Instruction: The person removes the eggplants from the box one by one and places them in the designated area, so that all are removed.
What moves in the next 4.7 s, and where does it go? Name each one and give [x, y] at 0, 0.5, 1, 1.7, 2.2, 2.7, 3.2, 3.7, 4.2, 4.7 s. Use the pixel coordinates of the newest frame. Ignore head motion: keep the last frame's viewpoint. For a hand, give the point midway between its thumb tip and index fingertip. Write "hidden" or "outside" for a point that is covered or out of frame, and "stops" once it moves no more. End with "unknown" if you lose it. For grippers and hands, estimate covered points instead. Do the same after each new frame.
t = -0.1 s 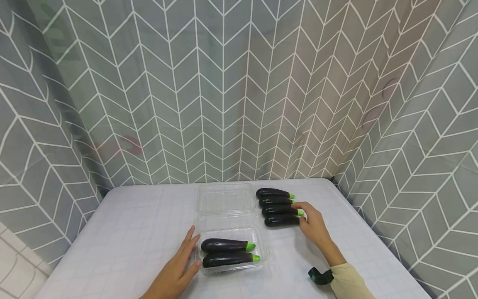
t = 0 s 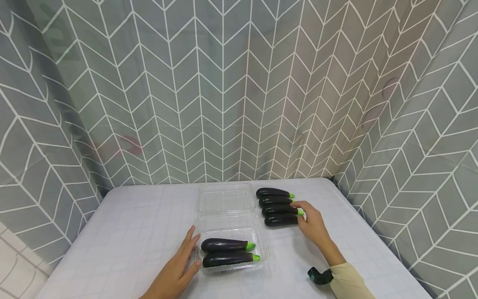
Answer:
dark purple eggplant with green stem: [227, 246] [227, 246] [227, 246] [227, 246] [227, 246] [227, 246] [227, 244] [227, 241] [228, 238] [227, 236]
right hand: [296, 212] [287, 209] [273, 211] [251, 222] [238, 233] [232, 246] [232, 247] [232, 245] [233, 238] [232, 236]

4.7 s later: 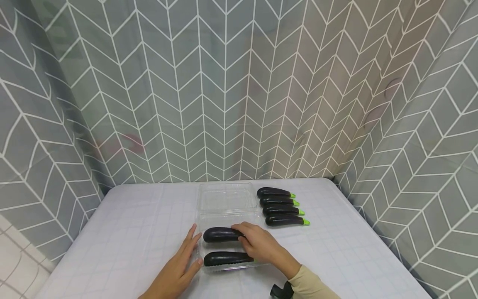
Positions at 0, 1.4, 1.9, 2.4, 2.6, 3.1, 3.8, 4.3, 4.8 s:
dark purple eggplant with green stem: [229, 235] [236, 224] [243, 222] [249, 220] [251, 219] [261, 219] [271, 219] [276, 220] [281, 222]
right hand: [233, 235] [243, 225] [249, 224] [257, 220] [259, 221] [269, 219] [278, 220] [283, 220] [289, 222]

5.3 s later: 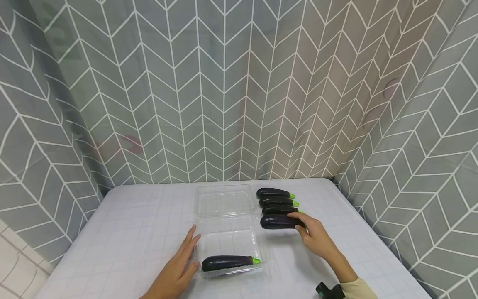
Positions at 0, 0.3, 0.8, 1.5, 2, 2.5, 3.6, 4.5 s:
dark purple eggplant with green stem: [285, 222] [288, 224] [291, 226] [293, 229] stops

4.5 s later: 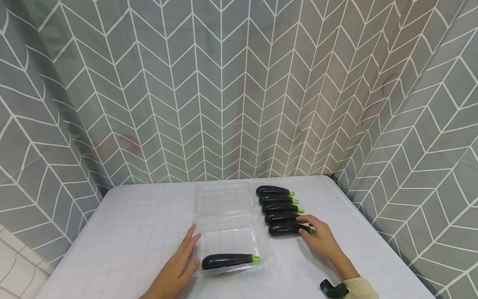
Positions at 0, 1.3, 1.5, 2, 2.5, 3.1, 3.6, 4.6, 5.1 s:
dark purple eggplant with green stem: [229, 261] [229, 261] [229, 261] [229, 261] [228, 260] [230, 250] [230, 243] [233, 237] [235, 235]
right hand: [298, 227] [249, 234] [240, 241] [228, 258] [227, 261] [228, 250] [228, 247] [231, 234] [231, 239]

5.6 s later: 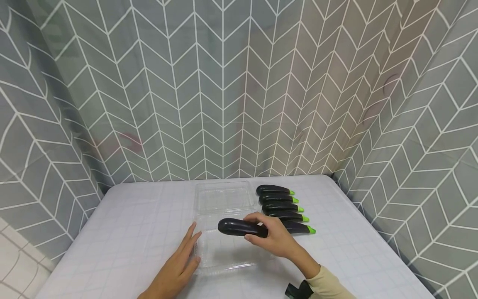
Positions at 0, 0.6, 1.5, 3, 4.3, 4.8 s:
dark purple eggplant with green stem: [244, 228] [255, 225] [269, 225] [289, 228] [293, 238] [293, 240]
right hand: [242, 233] [254, 229] [268, 227] [287, 229] [292, 240] [291, 243]

